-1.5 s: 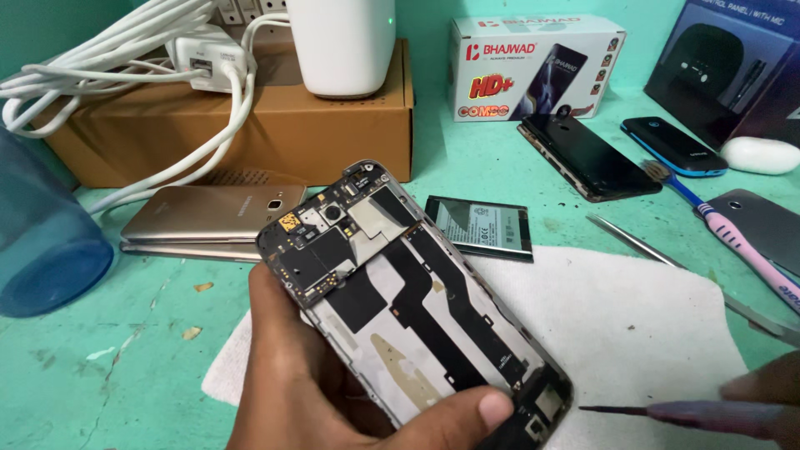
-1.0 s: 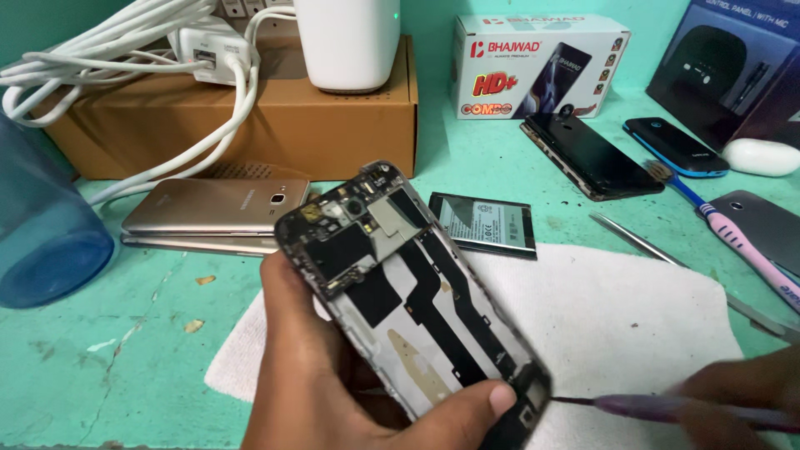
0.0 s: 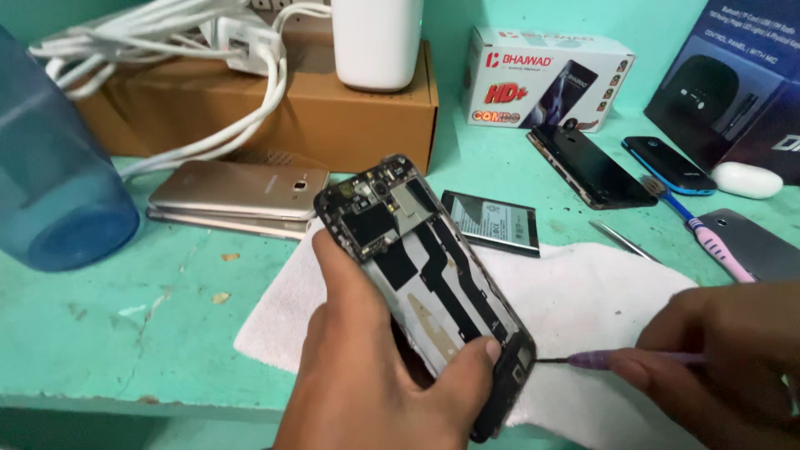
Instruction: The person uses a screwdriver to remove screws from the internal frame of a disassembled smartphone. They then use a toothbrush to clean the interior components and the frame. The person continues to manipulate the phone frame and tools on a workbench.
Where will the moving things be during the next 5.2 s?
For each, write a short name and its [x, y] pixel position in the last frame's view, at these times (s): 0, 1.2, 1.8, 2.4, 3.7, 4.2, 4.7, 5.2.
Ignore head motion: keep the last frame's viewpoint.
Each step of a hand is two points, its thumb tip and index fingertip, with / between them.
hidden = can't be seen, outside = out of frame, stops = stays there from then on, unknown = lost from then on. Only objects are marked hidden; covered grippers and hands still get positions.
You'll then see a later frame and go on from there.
disassembled smartphone frame: [428, 288] [456, 269] [480, 236] [468, 225] [458, 230] [451, 223] [445, 222] [460, 215]
purple precision screwdriver: [644, 360] [670, 336] [684, 337] [649, 354] [614, 324] [607, 338] [612, 328] [613, 335]
left hand: [482, 339]/[362, 210] [490, 307]/[423, 205] [473, 200]/[516, 218] [498, 240]/[513, 192] [471, 247]/[509, 229] [459, 225]/[505, 222] [448, 227]/[496, 223] [455, 253]/[530, 218]
right hand: [588, 373]/[605, 367] [634, 347]/[630, 333] [635, 346]/[621, 325] [605, 364]/[587, 338] [579, 308]/[649, 308] [573, 320]/[626, 382] [591, 341]/[626, 365] [597, 318]/[624, 345]

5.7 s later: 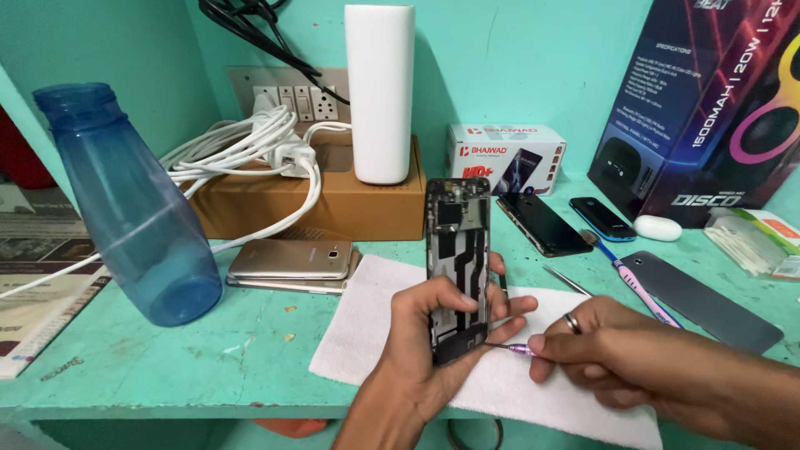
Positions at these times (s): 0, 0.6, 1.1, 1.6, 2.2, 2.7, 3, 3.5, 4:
purple precision screwdriver: [544, 354] [519, 356] [548, 357] [553, 382] stops
left hand: [460, 298]/[495, 267] [450, 292]/[487, 281] [449, 290]/[504, 268] [443, 308]/[528, 264] [448, 310]/[532, 269] [453, 303]/[530, 269] [450, 289]/[527, 268] stops
right hand: [529, 340]/[543, 382] [531, 382]/[527, 362] [547, 378]/[530, 357] [576, 410]/[549, 383] [561, 414]/[557, 393] [562, 413]/[560, 393] [561, 411]/[552, 383] stops

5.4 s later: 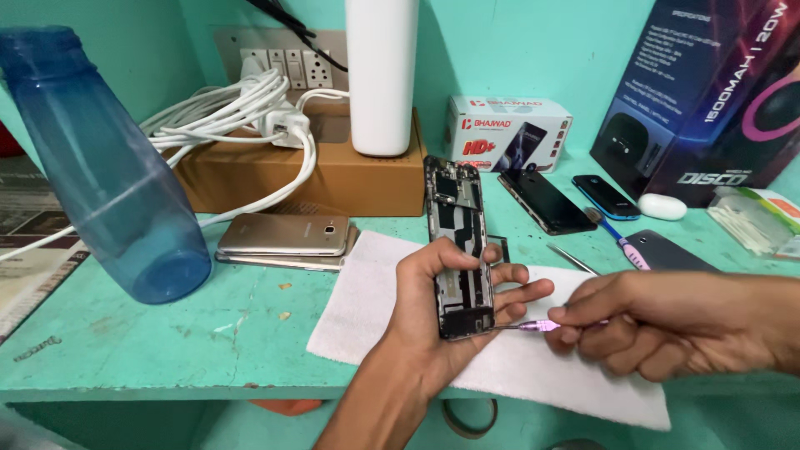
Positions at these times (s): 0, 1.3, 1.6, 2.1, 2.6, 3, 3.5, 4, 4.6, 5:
disassembled smartphone frame: [459, 247] [439, 254] [436, 255] [427, 247] [434, 242] stops
purple precision screwdriver: [562, 325] [542, 319] [559, 296] [537, 312] [530, 330] [523, 336] [511, 328] [490, 332] [511, 333] [502, 329]
left hand: [465, 253]/[488, 259] [444, 248]/[470, 260] [438, 235]/[466, 257] [400, 206]/[453, 258] [425, 236]/[449, 264] [423, 235]/[449, 264] stops
right hand: [561, 313]/[576, 339] [521, 305]/[531, 317] [531, 307]/[552, 301] [499, 319]/[502, 319] [516, 304]/[544, 340] [521, 319]/[548, 343] [503, 334]/[527, 328] [556, 354]/[504, 310] [504, 316]/[539, 367] [504, 322]/[538, 317]

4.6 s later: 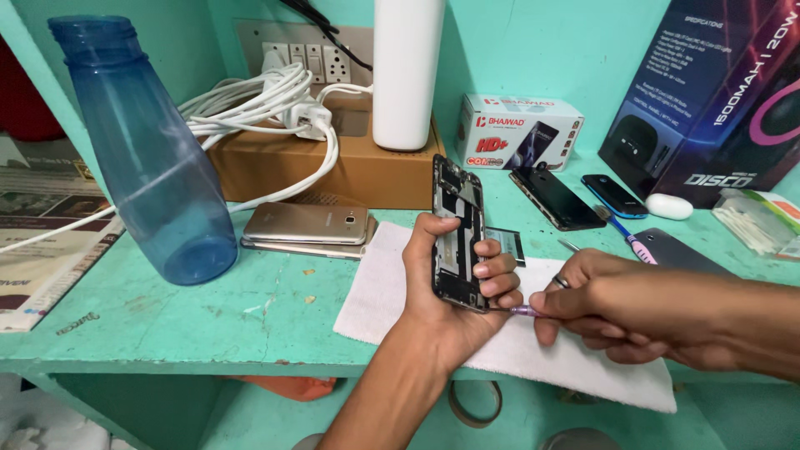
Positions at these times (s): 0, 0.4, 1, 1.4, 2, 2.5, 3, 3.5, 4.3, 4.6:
disassembled smartphone frame: [459, 234] [462, 229] [459, 228] [464, 239] [506, 248] [513, 242] [534, 267] [513, 269] [517, 255] [517, 259]
purple precision screwdriver: [538, 312] [528, 309] [516, 311] [542, 315] [635, 328] [641, 319] [656, 321] stops
blue and pink toothbrush: [642, 251] [642, 251] [642, 251] [642, 251] [642, 251] [642, 251] [642, 251] [642, 251] [702, 362] [661, 375]
left hand: [446, 216]/[472, 252] [450, 216]/[474, 253] [446, 212]/[472, 250] [444, 218]/[482, 250] [483, 227]/[605, 255] [488, 222]/[604, 257] [538, 253]/[599, 269] [543, 294]/[560, 260] [566, 304]/[571, 247] [562, 301]/[570, 248]
right hand: [527, 300]/[560, 348] [525, 305]/[558, 302] [576, 328]/[542, 292] [580, 330]/[547, 306] [617, 334]/[611, 309] [621, 330]/[612, 308] [722, 269]/[709, 259] [713, 278]/[724, 280] [730, 385]/[727, 365] [710, 401]/[719, 429]

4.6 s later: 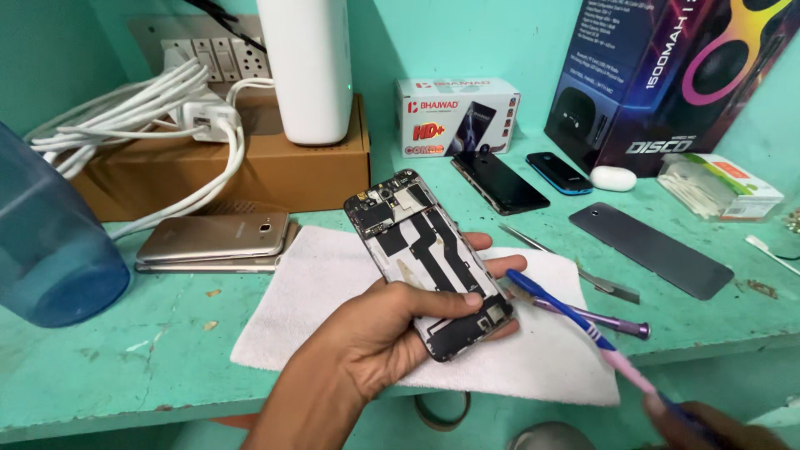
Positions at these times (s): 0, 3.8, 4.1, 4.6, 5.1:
disassembled smartphone frame: [428, 262] [429, 269] [432, 271] [432, 271] [409, 257]
blue and pink toothbrush: [615, 359] hidden hidden [583, 430] [670, 262]
left hand: [473, 306]/[487, 243] [471, 320]/[485, 256] [474, 325]/[490, 260] [473, 326]/[489, 260] [441, 269]/[454, 251]

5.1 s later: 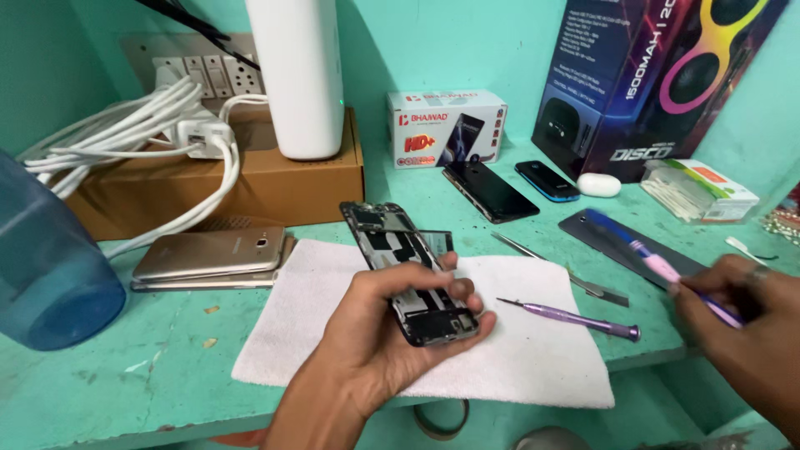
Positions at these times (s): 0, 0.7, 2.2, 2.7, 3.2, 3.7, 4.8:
disassembled smartphone frame: [408, 270] [401, 257] [400, 253] [398, 250] [399, 246] [396, 250] [381, 250]
purple precision screwdriver: [572, 318] [565, 308] [520, 372] [513, 374] [501, 385] [501, 380] [443, 346]
blue and pink toothbrush: [662, 266] [596, 248] stops
left hand: [440, 282]/[452, 262] [372, 214]/[465, 254] [393, 242]/[459, 250] [394, 244]/[458, 247] [394, 241]/[457, 244] [393, 240]/[449, 248] [379, 262]/[407, 267]
right hand: [673, 298]/[684, 300] [560, 313]/[565, 307] [504, 370]/[506, 357] [513, 372]/[515, 357] [500, 367]/[504, 353] [504, 370]/[506, 354] [472, 326]/[489, 366]

